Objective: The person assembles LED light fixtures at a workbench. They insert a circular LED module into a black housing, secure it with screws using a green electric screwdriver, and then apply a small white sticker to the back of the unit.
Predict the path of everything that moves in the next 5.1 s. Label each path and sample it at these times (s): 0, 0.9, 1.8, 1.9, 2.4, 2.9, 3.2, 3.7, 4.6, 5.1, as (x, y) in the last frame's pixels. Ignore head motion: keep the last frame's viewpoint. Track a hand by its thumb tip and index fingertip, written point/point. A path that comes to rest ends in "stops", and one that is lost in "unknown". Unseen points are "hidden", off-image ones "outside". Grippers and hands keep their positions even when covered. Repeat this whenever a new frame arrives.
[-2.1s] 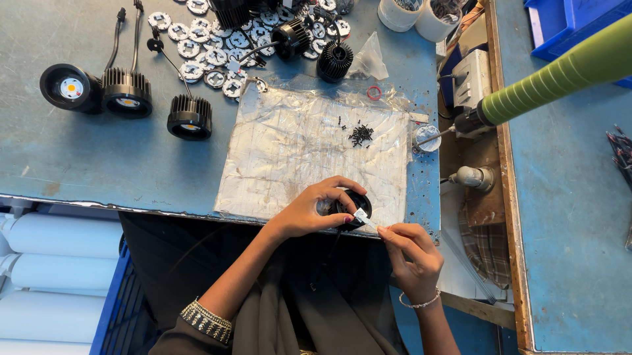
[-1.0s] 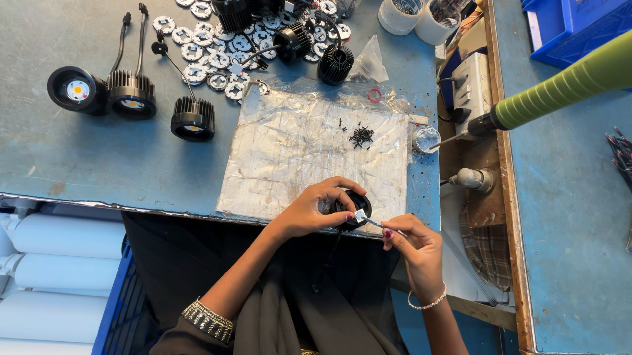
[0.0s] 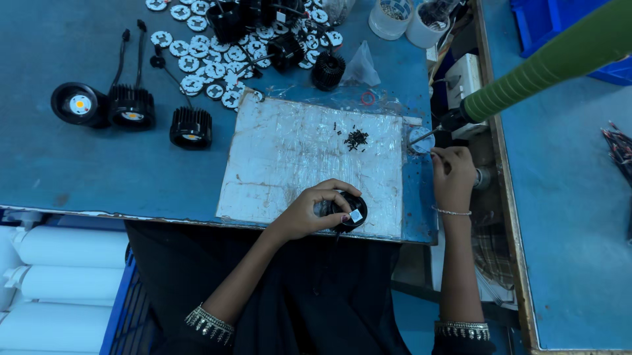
left hand: (347, 220)/(349, 217) (353, 228)/(356, 215) (276, 192)/(248, 173) (270, 193)/(248, 182) (269, 179)/(269, 174) outside (213, 344)/(230, 317) (336, 241)/(344, 215) (355, 241)/(355, 214) (359, 246)/(353, 220)
right hand: (434, 154)/(436, 145) (373, 225)/(368, 213) (370, 227)/(363, 217) (371, 228)/(364, 217) (370, 227)/(365, 217) (370, 227)/(364, 216) (372, 222)/(367, 212) (366, 217)/(364, 214) (363, 214)/(369, 217) (367, 242)/(362, 233)

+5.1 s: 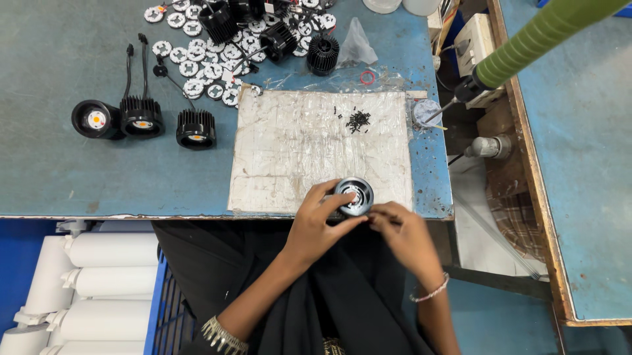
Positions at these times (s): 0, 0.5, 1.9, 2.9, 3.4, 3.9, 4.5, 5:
black round LED housing: (353, 197) (361, 234) (339, 207) stops
left hand: (361, 221)/(352, 195) (371, 266)/(363, 232) (344, 227)/(337, 204) (343, 229)/(336, 205) (342, 230)/(336, 206) (341, 231)/(333, 208) (336, 232)/(332, 216) (334, 232)/(328, 210)
right hand: (373, 217)/(369, 209) (363, 251)/(367, 226) (359, 218)/(352, 205) (361, 230)/(346, 207) (362, 225)/(347, 206) (362, 223)/(337, 206) stops

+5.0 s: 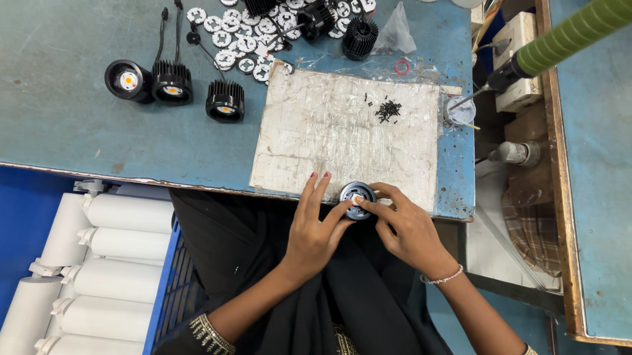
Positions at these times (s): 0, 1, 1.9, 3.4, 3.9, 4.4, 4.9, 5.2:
round white LED holder: hidden hidden hidden hidden hidden (265, 62) (351, 141) (372, 165)
left hand: (351, 222)/(348, 199) (353, 223)/(349, 194) (360, 226)/(354, 183) (359, 223)/(355, 201) (362, 225)/(357, 199) (362, 225)/(355, 189) (361, 227)/(349, 189) (363, 229)/(347, 191)
right hand: (381, 221)/(358, 201) (376, 220)/(359, 199) (381, 218)/(373, 197) (381, 228)/(366, 206) (339, 138)/(333, 126) (260, 77)/(264, 69) (362, 136)/(359, 136) (396, 166)/(392, 157)

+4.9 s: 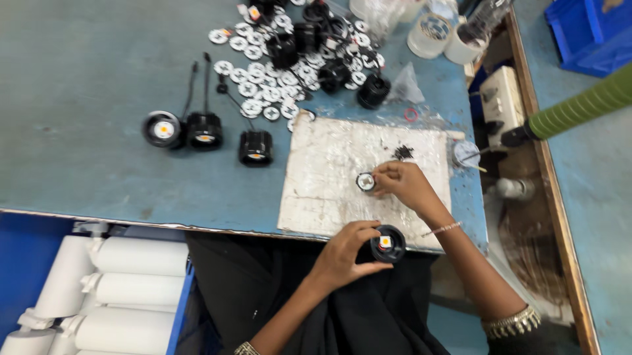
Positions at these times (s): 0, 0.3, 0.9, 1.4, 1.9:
round white LED holder: (365, 181) (386, 204) (389, 203) (394, 245) (390, 244)
right hand: (376, 178)/(372, 177) (410, 205)/(405, 196) (390, 219)/(390, 193) (399, 263)/(398, 233) (394, 260)/(394, 233)

